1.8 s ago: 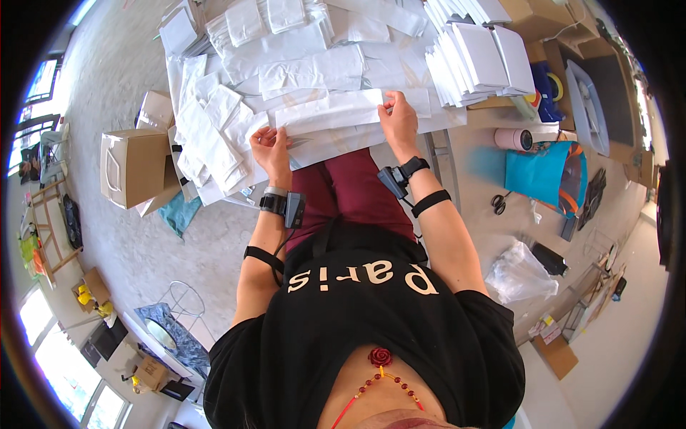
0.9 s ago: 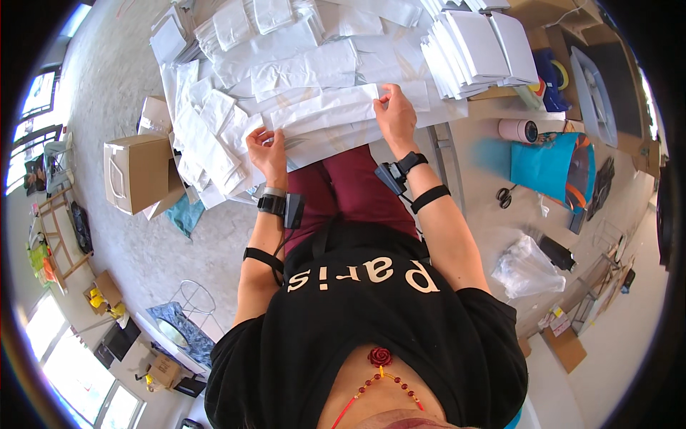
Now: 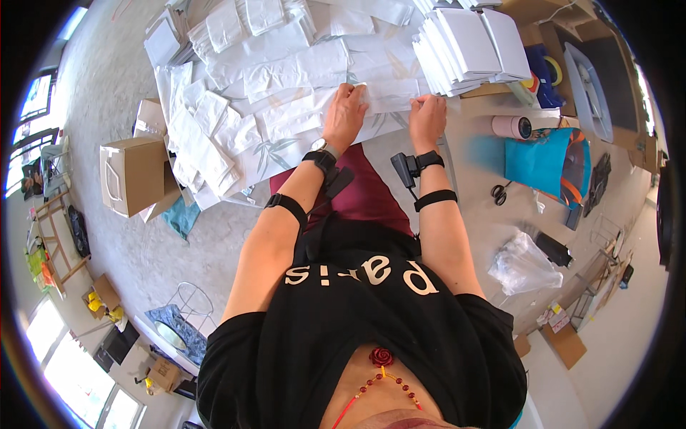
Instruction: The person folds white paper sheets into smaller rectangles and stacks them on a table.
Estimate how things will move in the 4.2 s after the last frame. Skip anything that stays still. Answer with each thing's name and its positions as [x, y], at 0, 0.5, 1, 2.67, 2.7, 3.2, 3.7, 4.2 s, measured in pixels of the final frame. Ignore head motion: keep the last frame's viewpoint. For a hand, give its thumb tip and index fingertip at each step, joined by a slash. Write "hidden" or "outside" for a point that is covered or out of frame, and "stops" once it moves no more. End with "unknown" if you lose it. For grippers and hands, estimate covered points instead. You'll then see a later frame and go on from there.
white paper sheet: [392, 95] [394, 95] [386, 87] [341, 105] stops
left hand: [366, 106]/[364, 87] [368, 107]/[364, 87] [369, 108]/[365, 87] [324, 106]/[317, 109] [323, 106]/[317, 109] [344, 130]/[335, 101] [352, 143]/[341, 106] [333, 121]/[327, 105]
right hand: [413, 101]/[422, 98] [411, 100]/[420, 99] [399, 89]/[405, 86] [363, 100]/[360, 89] [363, 100]/[360, 89] [364, 109]/[360, 89] [347, 81]/[355, 73] [331, 68]/[336, 65]

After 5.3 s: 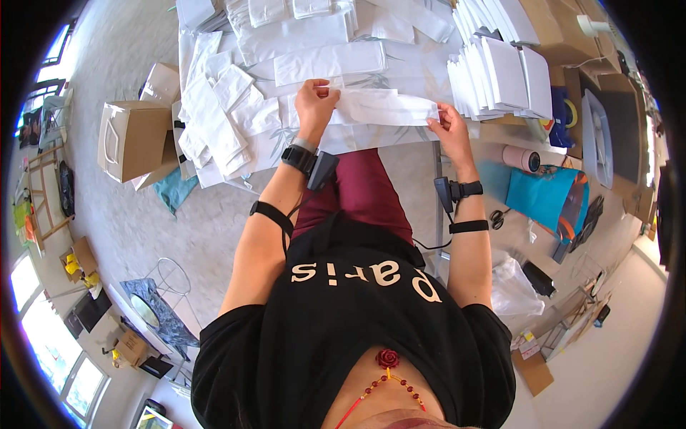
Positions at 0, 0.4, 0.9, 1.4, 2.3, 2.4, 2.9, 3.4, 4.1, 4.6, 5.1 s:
white paper sheet: [289, 110] [289, 110] [289, 110] [289, 110] [289, 110] [289, 110] [289, 110] [321, 107] [332, 100] [344, 96] [375, 104]
white paper sheet: [384, 107] [388, 108] [393, 106] [392, 106] [395, 106] [395, 106] [437, 109] stops
left hand: [336, 90]/[326, 84] [339, 105]/[330, 93] [343, 100]/[334, 84] [341, 104]/[334, 87] [354, 124]/[342, 88] [353, 123]/[342, 89] [358, 130]/[350, 103] [298, 120]/[281, 115] [323, 106]/[326, 103] [340, 102]/[346, 102] [366, 98]/[366, 99]
right hand: [428, 119]/[430, 105] [431, 117]/[437, 104] [437, 114]/[442, 106] [437, 115]/[443, 106] [436, 114]/[443, 106] [436, 114]/[443, 106] [431, 117]/[443, 105] [350, 112]/[347, 96] [345, 117]/[343, 95] [347, 119]/[345, 94] [396, 108]/[399, 97]

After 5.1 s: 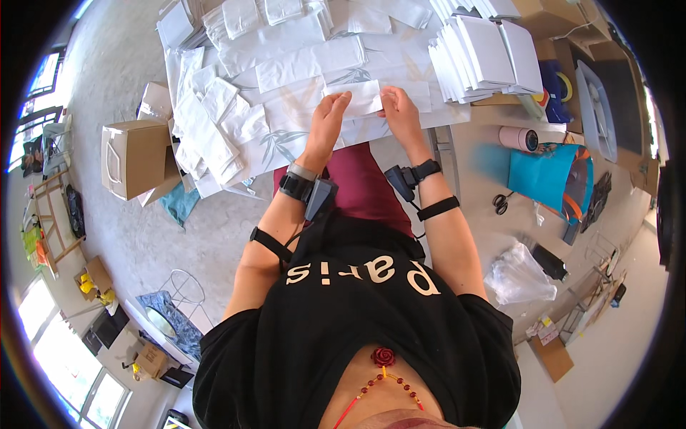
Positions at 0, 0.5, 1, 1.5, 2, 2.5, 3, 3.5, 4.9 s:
white paper sheet: [310, 62] [310, 62] [310, 62] [305, 63] [305, 62] [304, 61] [304, 59] [312, 56] [276, 89]
left hand: [346, 94]/[349, 95] [328, 93]/[336, 92] [336, 75]/[332, 66] [340, 63]/[337, 62] [343, 65]/[338, 63] [339, 62]/[338, 60] [332, 59]/[330, 57] [332, 59]/[330, 56] [277, 95]/[274, 90]
right hand: [382, 100]/[384, 89] [376, 98]/[378, 87] [351, 108]/[350, 100] [350, 107]/[350, 99] [349, 106]/[350, 99] [348, 106]/[349, 99] [350, 106]/[350, 98] [350, 107]/[350, 98] [306, 93]/[305, 85]

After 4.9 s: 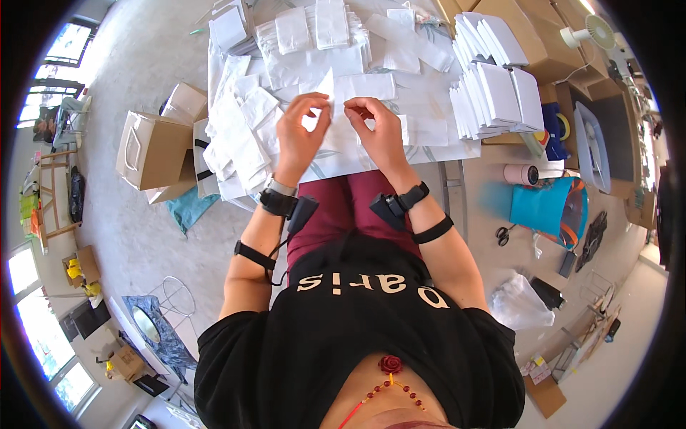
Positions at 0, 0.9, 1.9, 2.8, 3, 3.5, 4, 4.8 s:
white paper sheet: [329, 103] [353, 121] [346, 146] [354, 147] [352, 146] [345, 140] [347, 128] [347, 132]
left hand: [326, 110]/[325, 104] [350, 133]/[348, 129] [299, 156]/[284, 157] [318, 162]/[309, 146] [316, 164]/[306, 146] [318, 156]/[310, 142] [320, 139]/[311, 125] [299, 138]/[283, 125]
right hand: [351, 113]/[351, 106] [360, 130]/[361, 127] [392, 142]/[393, 141] [393, 143]/[396, 142] [394, 144]/[396, 144] [397, 144]/[399, 143] [403, 137]/[406, 139] [404, 139]/[407, 142]

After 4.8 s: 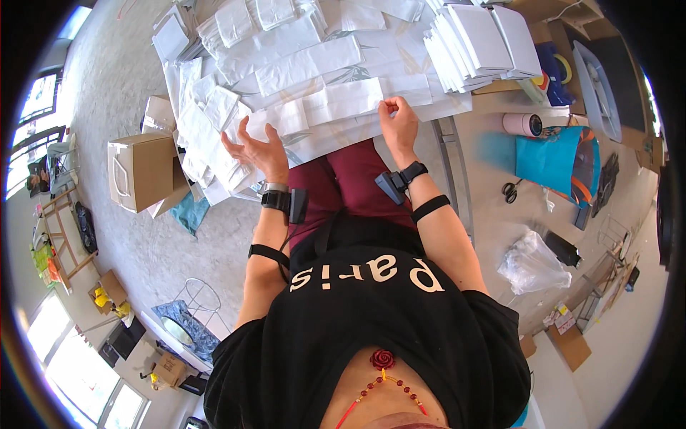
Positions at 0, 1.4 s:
left hand: [267, 127]/[246, 120] [379, 104]/[377, 84]
right hand: [381, 103]/[385, 105] [424, 95]/[430, 92]

